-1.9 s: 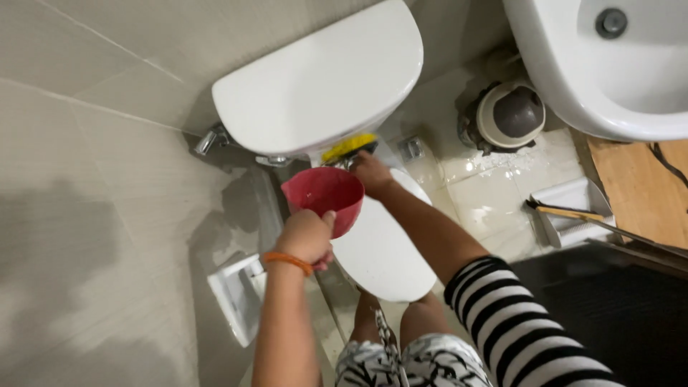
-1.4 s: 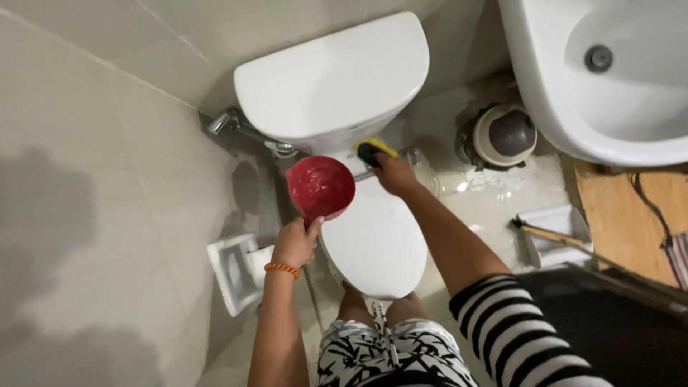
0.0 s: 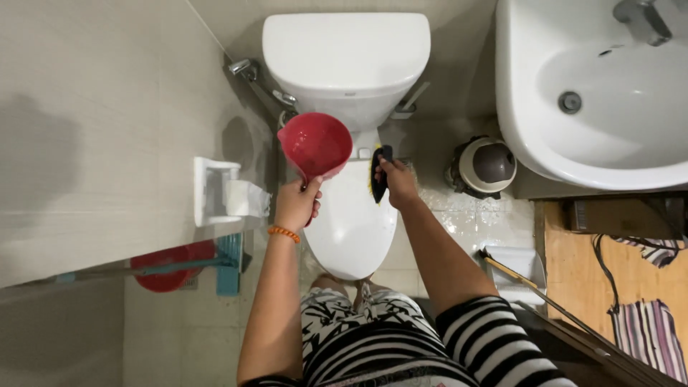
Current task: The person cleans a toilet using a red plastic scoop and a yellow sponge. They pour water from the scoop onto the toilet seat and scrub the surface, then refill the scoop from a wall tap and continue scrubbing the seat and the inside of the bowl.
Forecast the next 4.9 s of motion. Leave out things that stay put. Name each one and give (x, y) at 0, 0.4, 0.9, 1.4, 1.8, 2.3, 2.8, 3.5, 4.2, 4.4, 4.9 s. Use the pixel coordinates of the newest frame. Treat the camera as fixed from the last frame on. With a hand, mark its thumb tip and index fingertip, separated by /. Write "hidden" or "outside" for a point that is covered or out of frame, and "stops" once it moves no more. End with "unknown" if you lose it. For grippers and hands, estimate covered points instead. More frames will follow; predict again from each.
red plastic scoop: (316, 145) (312, 151) (289, 148) (313, 106) (338, 55) (337, 36) (368, 46) (414, 32) (450, 20) (441, 26) (357, 37)
yellow scrub brush with black handle: (381, 173) (369, 187) (343, 144) (405, 63) (396, 44) (374, 48) (443, 11) (449, 52) (461, 96) (450, 100) (351, 116)
left hand: (320, 181)/(319, 196) (312, 186)/(312, 199) (292, 181)/(296, 192) (337, 143)/(333, 146) (377, 98)/(364, 95) (381, 85)/(359, 78) (395, 92)/(382, 87) (440, 83)/(424, 77) (466, 76)/(448, 67) (459, 83)/(439, 75) (387, 93)/(369, 88)
right hand: (383, 161)/(379, 159) (364, 177)/(364, 174) (340, 153)/(350, 138) (402, 82)/(417, 46) (399, 58)/(407, 24) (381, 64)/(384, 36) (436, 32)/(457, 5) (444, 70)/(462, 45) (478, 77)/(466, 80) (461, 90)/(447, 95) (350, 90)/(341, 96)

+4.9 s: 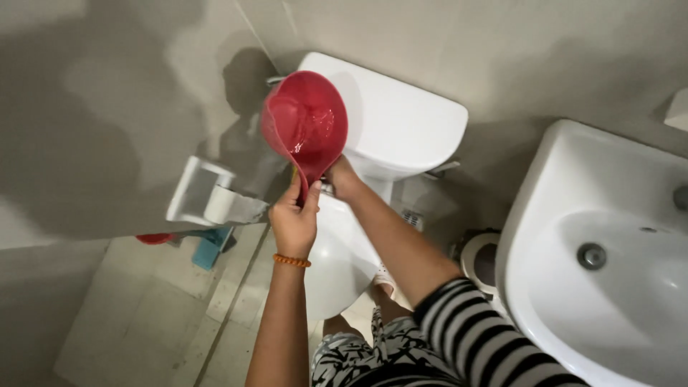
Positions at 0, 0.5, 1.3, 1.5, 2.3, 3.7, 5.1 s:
red plastic scoop: (305, 118) (238, 127) (231, 119) (228, 106) (280, 65) (185, 273) outside
yellow scrub brush with black handle: (310, 176) (363, 112) (316, 129) (302, 130) (329, 108) (222, 292) (43, 299)
left hand: (318, 182)/(307, 168) (264, 185)/(250, 167) (264, 178)/(243, 158) (264, 174)/(240, 150) (310, 147)/(288, 124) (207, 296)/(218, 297) outside
right hand: (315, 152)/(308, 153) (345, 120)/(360, 113) (305, 144)/(327, 140) (295, 145)/(308, 133) (321, 103)/(327, 100) (209, 289)/(209, 286) (26, 306)/(32, 295)

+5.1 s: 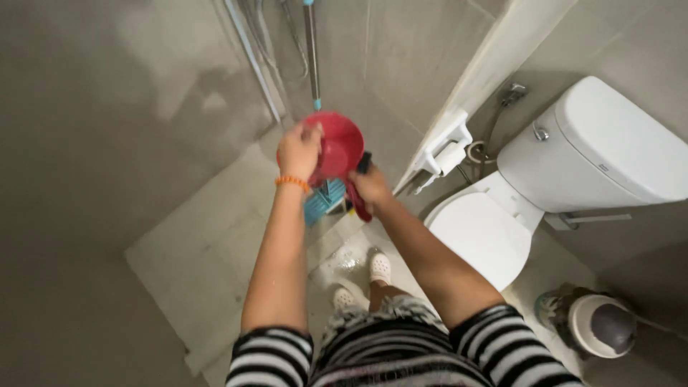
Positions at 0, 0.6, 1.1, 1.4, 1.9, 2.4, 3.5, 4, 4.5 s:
red plastic scoop: (333, 145) (301, 95) (288, 91) (295, 92) (297, 93) (298, 97) (290, 93) (285, 91) (284, 88)
yellow scrub brush with black handle: (360, 177) (338, 129) (329, 113) (332, 114) (334, 113) (334, 112) (329, 109) (326, 107) (324, 99)
chrome tap lever: hidden outside outside outside outside (256, 3) (266, 10) (266, 11) (265, 5)
left hand: (320, 124)/(320, 135) (297, 72)/(293, 65) (287, 3)/outside outside (258, 3)/outside (241, 6)/(244, 2) (246, 6)/(252, 4) (241, 12)/(247, 7) (237, 7)/(242, 4)
right hand: (348, 175)/(348, 169) (326, 128)/(324, 125) (319, 115)/(316, 116) (322, 117)/(320, 116) (325, 119)/(323, 114) (323, 119)/(322, 116) (316, 116)/(314, 107) (315, 115)/(310, 109) (314, 109)/(309, 104)

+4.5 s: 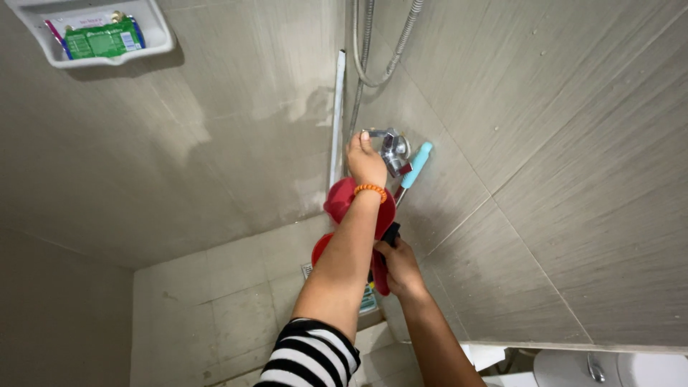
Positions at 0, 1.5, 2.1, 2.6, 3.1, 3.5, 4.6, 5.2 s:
red plastic scoop: (360, 209) (378, 292) outside outside outside outside (301, 331) (295, 265)
yellow scrub brush with black handle: (389, 239) (418, 359) outside outside outside outside outside (300, 350)
chrome tap lever: (377, 133) (403, 150) stops
left hand: (364, 133)/(368, 132) (376, 325)/(384, 339) outside outside outside outside (286, 360)/(281, 370) (283, 297)/(281, 293)
right hand: (376, 242)/(372, 233) (414, 367)/(412, 358) outside outside outside outside outside (290, 359)/(294, 354)

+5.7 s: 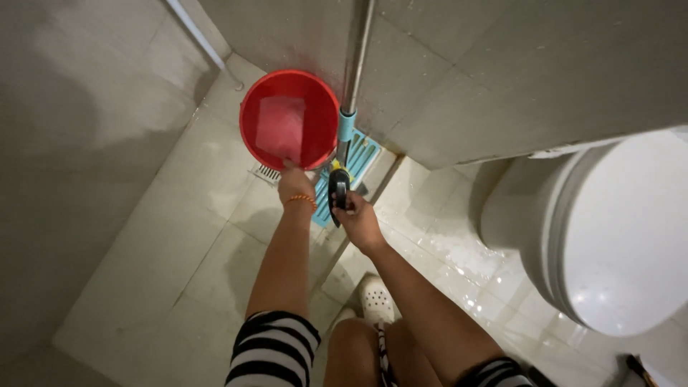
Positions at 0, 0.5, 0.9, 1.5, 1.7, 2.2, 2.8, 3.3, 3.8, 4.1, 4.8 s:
red plastic scoop: (279, 126) (287, 119) (293, 134) (431, 177) (583, 182) outside outside outside outside outside outside
yellow scrub brush with black handle: (339, 190) (341, 186) (367, 177) (581, 223) outside outside outside outside outside outside outside
white toilet lid: (629, 234) (629, 234) (629, 234) (629, 234) (629, 234) (629, 234) (629, 234) (629, 234) (592, 156) (602, 158) outside
left hand: (308, 174)/(286, 161) (298, 150)/(296, 166) (300, 184)/(312, 202) (413, 264)/(412, 291) (536, 285)/(524, 328) outside outside (552, 252)/(538, 250) (541, 253)/(533, 252) (559, 252)/(554, 254) outside
right hand: (334, 210)/(336, 199) (336, 204)/(337, 192) (360, 199)/(360, 184) (571, 244)/(566, 227) outside outside outside outside outside outside outside

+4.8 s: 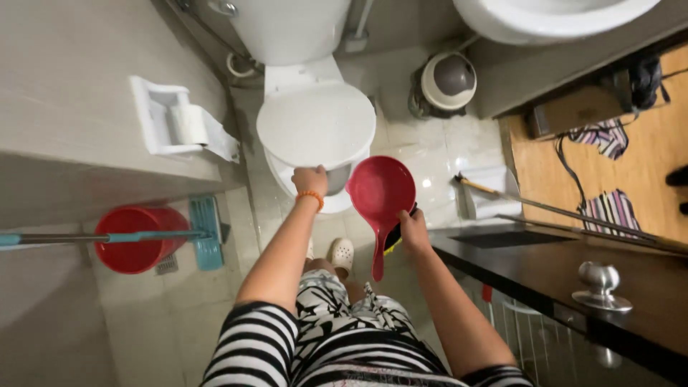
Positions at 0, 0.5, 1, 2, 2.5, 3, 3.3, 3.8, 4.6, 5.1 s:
red plastic scoop: (381, 189) (361, 164) (326, 146) (322, 89) (321, 86) (294, 85) (302, 90) (285, 74) (293, 77) (292, 83)
yellow scrub brush with black handle: (398, 231) (380, 209) (341, 192) (349, 133) (359, 27) (276, 64) (291, 82) outside (324, 29) outside
white toilet lid: (316, 126) (310, 94) (285, 75) (305, 45) stops
left hand: (322, 165)/(319, 176) (290, 99)/(271, 100) (222, 55)/(209, 47) (314, 118)/(326, 128) (305, 111)/(316, 124) (281, 112)/(291, 120) (281, 109)/(290, 120) (273, 94)/(283, 108) (282, 95)/(292, 106) (281, 103)/(289, 111)
right hand: (402, 210)/(403, 209) (383, 187)/(382, 184) (343, 172)/(347, 168) (343, 115)/(352, 112) (359, 26)/(354, 19) (284, 77)/(279, 72) (284, 95)/(284, 88) (296, 16)/(290, 13) (314, 51)/(313, 50) (312, 13)/(319, 7)

